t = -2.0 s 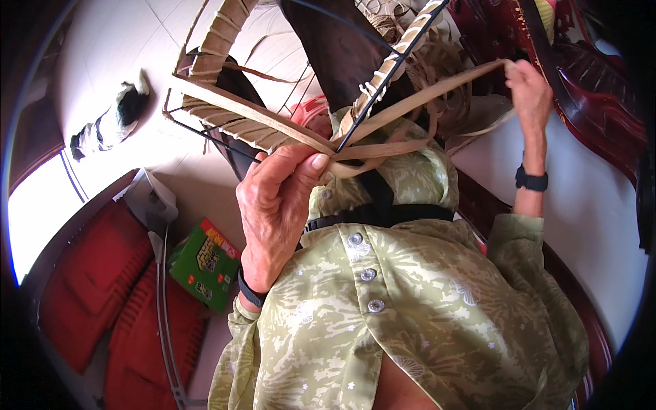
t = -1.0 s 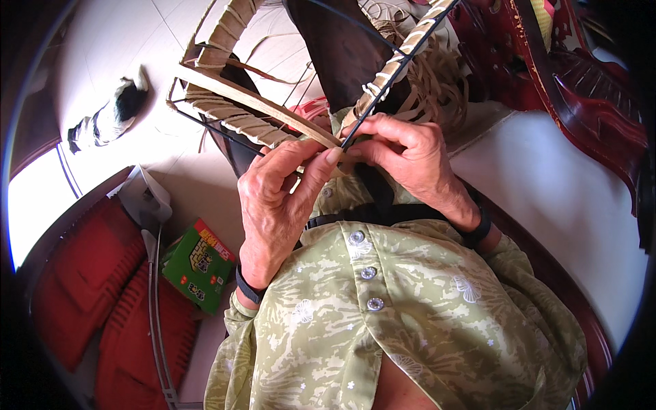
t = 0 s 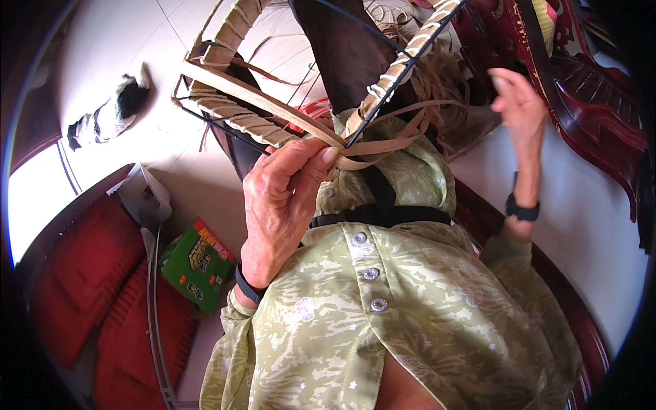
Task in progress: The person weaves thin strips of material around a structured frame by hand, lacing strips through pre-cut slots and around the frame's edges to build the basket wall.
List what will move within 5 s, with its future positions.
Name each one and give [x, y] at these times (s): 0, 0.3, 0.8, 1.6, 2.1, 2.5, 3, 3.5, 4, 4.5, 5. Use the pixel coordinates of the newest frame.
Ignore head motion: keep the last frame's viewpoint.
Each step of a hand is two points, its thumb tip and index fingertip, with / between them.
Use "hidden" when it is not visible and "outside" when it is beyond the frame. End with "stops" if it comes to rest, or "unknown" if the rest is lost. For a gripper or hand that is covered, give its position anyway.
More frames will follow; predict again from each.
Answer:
long tan weaving strip: [384, 146] [354, 155] [419, 106] [366, 154] [349, 156] [404, 121] [357, 154] [415, 112] [365, 141] [387, 124] [423, 114]
left hand: [329, 156]/[329, 146] [328, 156]/[325, 144] [328, 156]/[325, 144] [329, 155]/[327, 147] [330, 152]/[328, 142] [330, 154]/[328, 145] [328, 155]/[325, 144] [329, 148]/[329, 139] [327, 149]/[328, 140] [331, 149]/[333, 139] [343, 153]/[332, 141]
right hand: [498, 81]/[493, 70] [366, 140]/[356, 123] [528, 80]/[525, 78] [391, 123]/[389, 110] [355, 147]/[343, 124] [540, 91]/[532, 85] [373, 134]/[361, 119] [553, 92]/[547, 89] [393, 115]/[383, 104] [466, 95]/[458, 90] [561, 84]/[560, 90]

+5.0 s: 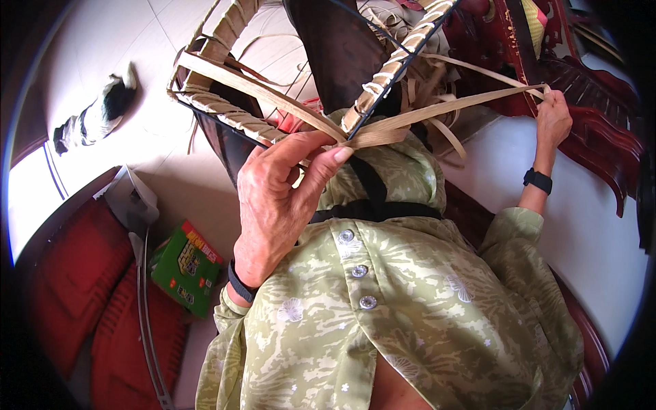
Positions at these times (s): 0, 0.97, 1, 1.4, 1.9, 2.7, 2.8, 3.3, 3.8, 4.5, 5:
wire basket frame with tan wrapped rim: [308, 54] [305, 33] [308, 32] [310, 35] [310, 34] [303, 38] [302, 39] [305, 40] [308, 41] [306, 47] [308, 47]
long tan weaving strip: [415, 116] [415, 72] [414, 67] [374, 94] [404, 126] [347, 123] [345, 126] [351, 131] [415, 113] [352, 126] [384, 111]
left hand: [343, 154]/[332, 142] [332, 129]/[314, 122] [332, 129]/[314, 122] [329, 131]/[313, 122] [328, 135]/[312, 125] [331, 140]/[315, 127] [330, 141]/[314, 129] [334, 146]/[317, 133] [339, 145]/[320, 131] stops
right hand: [548, 87]/[547, 93] [575, 70]/[574, 67] [566, 66]/[564, 61] [396, 110]/[415, 81] [487, 108]/[486, 113] [360, 110]/[363, 98] [359, 119]/[357, 104] [363, 126]/[359, 122] [558, 105]/[558, 108] [366, 120]/[364, 102] [446, 99]/[442, 102]

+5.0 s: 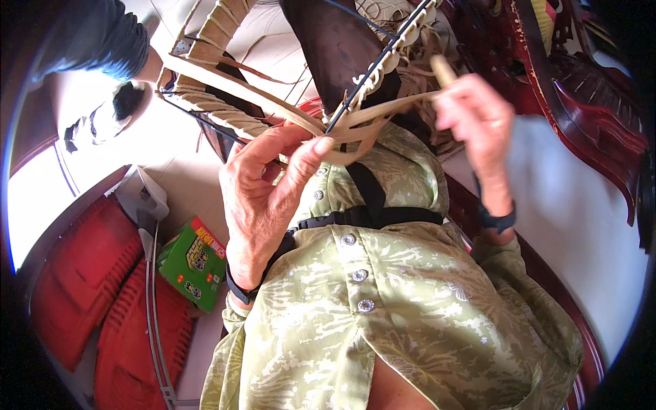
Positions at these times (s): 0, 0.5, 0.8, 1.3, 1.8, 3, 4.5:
wire basket frame with tan wrapped rim: [292, 51] [298, 47] [297, 48] [289, 53] [290, 54] [301, 63] [301, 39]
long tan weaving strip: [374, 113] [418, 114] [370, 123] [346, 135] [408, 87] [346, 155] [345, 139]
left hand: [324, 148]/[312, 136] [326, 140]/[316, 128] [322, 142]/[315, 129] [321, 143]/[309, 132] [310, 138]/[307, 131] [340, 180]/[318, 159] [341, 154]/[328, 125]
right hand: [442, 97]/[438, 101] [581, 114]/[584, 117] [454, 105]/[429, 71] [366, 123]/[359, 117] [565, 93]/[561, 90] [358, 156]/[384, 178] [380, 140]/[377, 129]

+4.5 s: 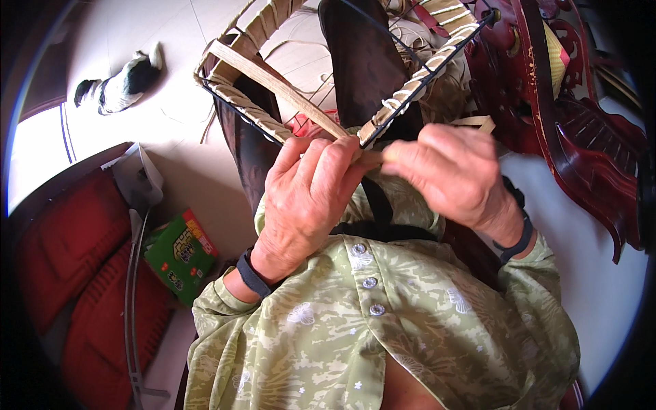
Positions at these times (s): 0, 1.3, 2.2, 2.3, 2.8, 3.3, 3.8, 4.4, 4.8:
wire basket frame with tan wrapped rim: [343, 53] [335, 62] [351, 74] [350, 77] [350, 83] [343, 65] stops
long tan weaving strip: [369, 157] [359, 139] [375, 128] [376, 135] [374, 185] [422, 216] [372, 183] [399, 183] [381, 181]
left hand: [359, 170]/[356, 141] [355, 170]/[355, 150] [353, 175]/[352, 161] [351, 182]/[349, 169] [352, 200]/[350, 177] [359, 165]/[353, 151] [341, 169]/[343, 155] [351, 157]/[358, 139] [347, 159]/[359, 136]
right hand: [401, 163]/[402, 153] [356, 125]/[363, 112] [366, 174]/[354, 160] [365, 173]/[358, 162] [387, 218]/[407, 201] [486, 331]/[478, 279] [361, 180]/[372, 167] [460, 196]/[459, 205] [385, 164]/[391, 159]

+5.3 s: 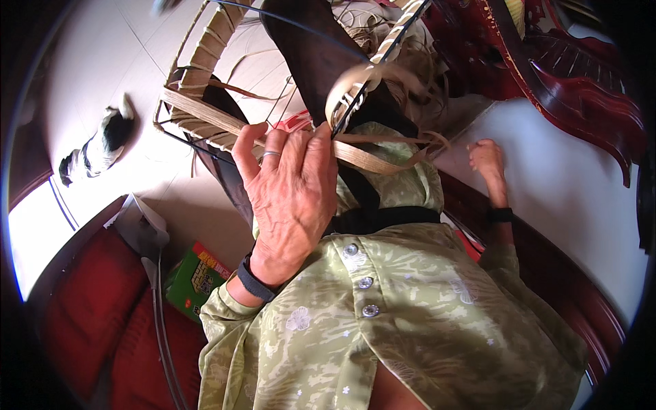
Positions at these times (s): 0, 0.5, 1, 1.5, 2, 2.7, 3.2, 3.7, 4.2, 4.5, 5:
long tan weaving strip: [374, 162] [362, 161] [356, 156] [390, 112] [353, 161] [406, 121] [353, 160] [391, 149] [390, 114] [395, 125] [372, 126]
right hand: [467, 140]/[471, 148] [371, 150]/[372, 153] [382, 135]/[379, 123] [480, 90]/[471, 93] [347, 150]/[355, 145] [524, 100]/[526, 105] [351, 157]/[353, 154] [502, 81]/[502, 78] [482, 85]/[468, 93] [518, 87]/[526, 86] [422, 117]/[412, 124]

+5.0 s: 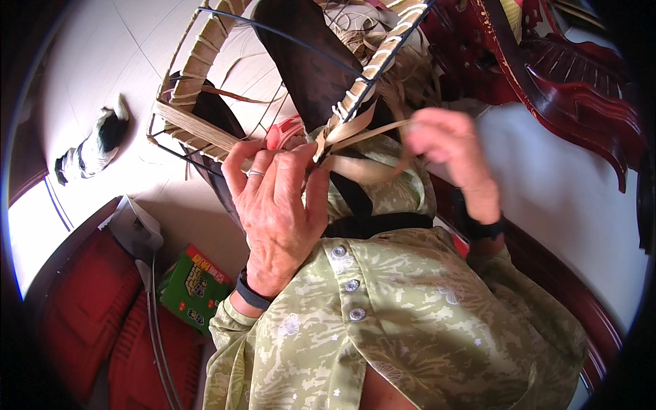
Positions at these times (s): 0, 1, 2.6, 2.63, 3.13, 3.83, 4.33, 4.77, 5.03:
wire basket frame with tan wrapped rim: [285, 70] [284, 74] [281, 78] [283, 78] [278, 82] [285, 81] [282, 82] [286, 76] [284, 75]
long tan weaving strip: [364, 135] [349, 158] [395, 131] [405, 129] [377, 151] [453, 149] [348, 153] [401, 137] [419, 121]
left hand: [319, 166]/[313, 148] [317, 168]/[314, 154] [315, 164]/[309, 153] [315, 164]/[309, 153] [319, 172]/[315, 160] [302, 168]/[305, 152] stops
right hand: [414, 125]/[405, 132] [379, 146]/[378, 136] [529, 112]/[523, 121] [551, 109]/[547, 125] [496, 92]/[496, 86] [629, 183]/[625, 173] [368, 144]/[369, 133] [545, 125]/[537, 126] [616, 129]/[611, 122]

